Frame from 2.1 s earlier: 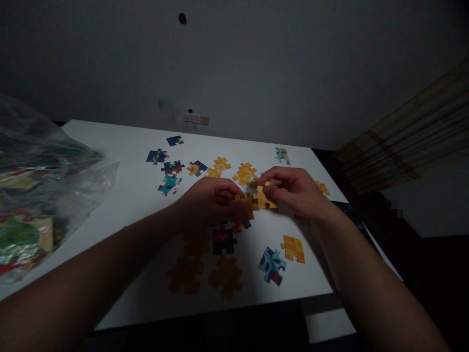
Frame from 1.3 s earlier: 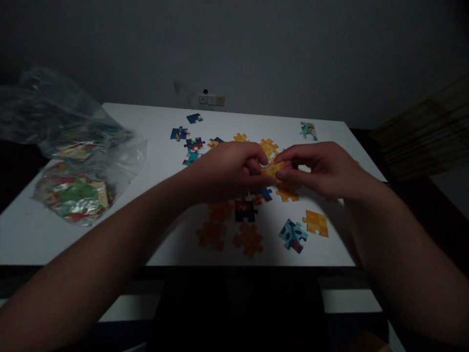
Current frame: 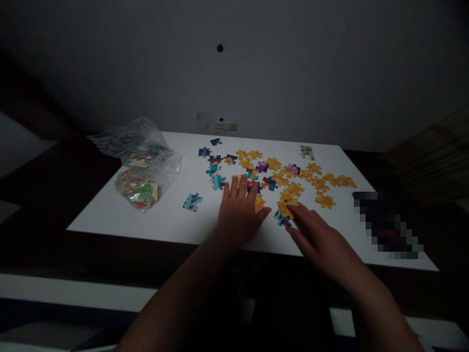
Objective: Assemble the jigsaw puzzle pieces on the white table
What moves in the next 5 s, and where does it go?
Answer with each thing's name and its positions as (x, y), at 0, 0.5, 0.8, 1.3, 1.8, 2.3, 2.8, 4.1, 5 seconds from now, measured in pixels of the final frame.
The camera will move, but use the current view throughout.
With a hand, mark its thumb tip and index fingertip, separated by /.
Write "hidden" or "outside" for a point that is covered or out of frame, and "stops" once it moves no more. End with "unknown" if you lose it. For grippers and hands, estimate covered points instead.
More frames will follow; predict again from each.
yellow puzzle piece: (287, 209) (277, 216) (274, 219) (251, 230) (244, 233) (245, 234) (264, 217) (244, 165) (250, 146)
yellow corner puzzle piece: (292, 210) (274, 199) (271, 199) (277, 222) stops
teal and purple puzzle piece: (283, 219) (259, 208) stops
yellow puzzle piece: (259, 203) (240, 202) stops
yellow puzzle piece: (237, 190) (237, 179) stops
left hand: (268, 208)/(255, 183) (203, 224)/(204, 208) (203, 225)/(206, 210) (236, 253)/(246, 242) (236, 244)/(243, 232) (234, 236)/(242, 218) (241, 221)/(254, 210) (225, 164)/(233, 154) (247, 142)/(246, 141)
right hand: (289, 229)/(285, 208) (275, 209)/(276, 196) (271, 210)/(275, 200) (246, 248)/(245, 250) (258, 255)/(251, 242) (270, 259)/(265, 250) (275, 215)/(268, 206) (245, 166)/(247, 165) (248, 145)/(250, 155)

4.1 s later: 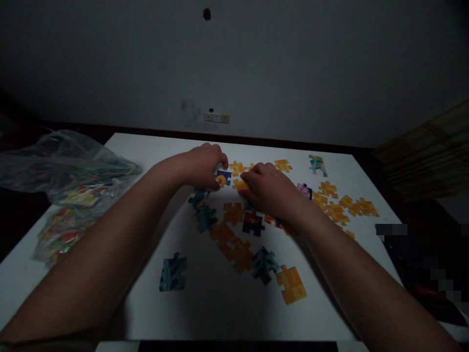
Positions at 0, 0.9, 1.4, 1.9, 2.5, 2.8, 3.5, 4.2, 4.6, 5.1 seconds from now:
yellow puzzle piece: (242, 185) (251, 166) (256, 161) (253, 163) (250, 170) (250, 170) (247, 174) (246, 182) (246, 154) (250, 168)
yellow puzzle piece: (283, 166) (283, 166) (283, 166) (283, 166) (283, 166) (283, 166) (283, 166) (283, 165) (280, 149) (278, 151)
left hand: (216, 186)/(227, 169) (248, 160)/(246, 159) (248, 152)/(249, 149) (247, 161)/(246, 157) (247, 167)/(245, 165) (245, 169)/(243, 166) (250, 169)/(250, 163) (249, 179)/(250, 176) (253, 151)/(240, 146) (250, 169)/(243, 163)
right hand: (244, 188)/(246, 184) (250, 167)/(252, 177) (253, 163)/(254, 175) (252, 167)/(254, 172) (252, 167)/(253, 166) (258, 161)/(254, 167) (253, 171)/(256, 182) (282, 168)/(284, 163) (287, 148)/(288, 153) (283, 156)/(288, 149)

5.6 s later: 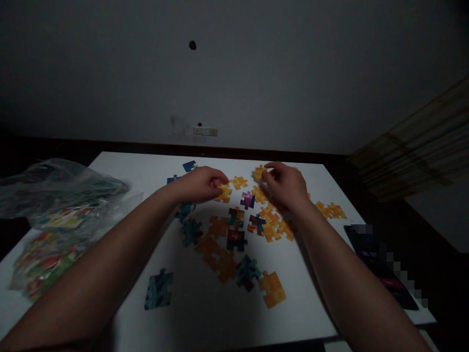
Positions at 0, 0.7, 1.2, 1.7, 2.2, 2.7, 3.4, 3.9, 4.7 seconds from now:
yellow puzzle piece: (224, 193) (218, 171) (240, 173) (240, 175) (211, 152) (217, 161) (237, 179) (242, 179) (224, 159)
yellow puzzle piece: (259, 174) (258, 169) (249, 172) (248, 172) (237, 183) (243, 180) (241, 174) (247, 176) hidden
left hand: (220, 194)/(227, 188) (216, 172)/(215, 167) (242, 173)/(236, 166) (238, 175)/(238, 171) (213, 153)/(210, 147) (219, 161)/(218, 151) (240, 177)/(241, 168) (243, 184)/(238, 172) (221, 162)/(219, 152)
right hand: (263, 173)/(263, 168) (263, 170)/(263, 165) (251, 172)/(256, 167) (251, 172)/(256, 168) (242, 187)/(237, 171) (246, 176)/(244, 172) (239, 177)/(248, 169) (240, 177)/(250, 174) (217, 241)/(218, 236)

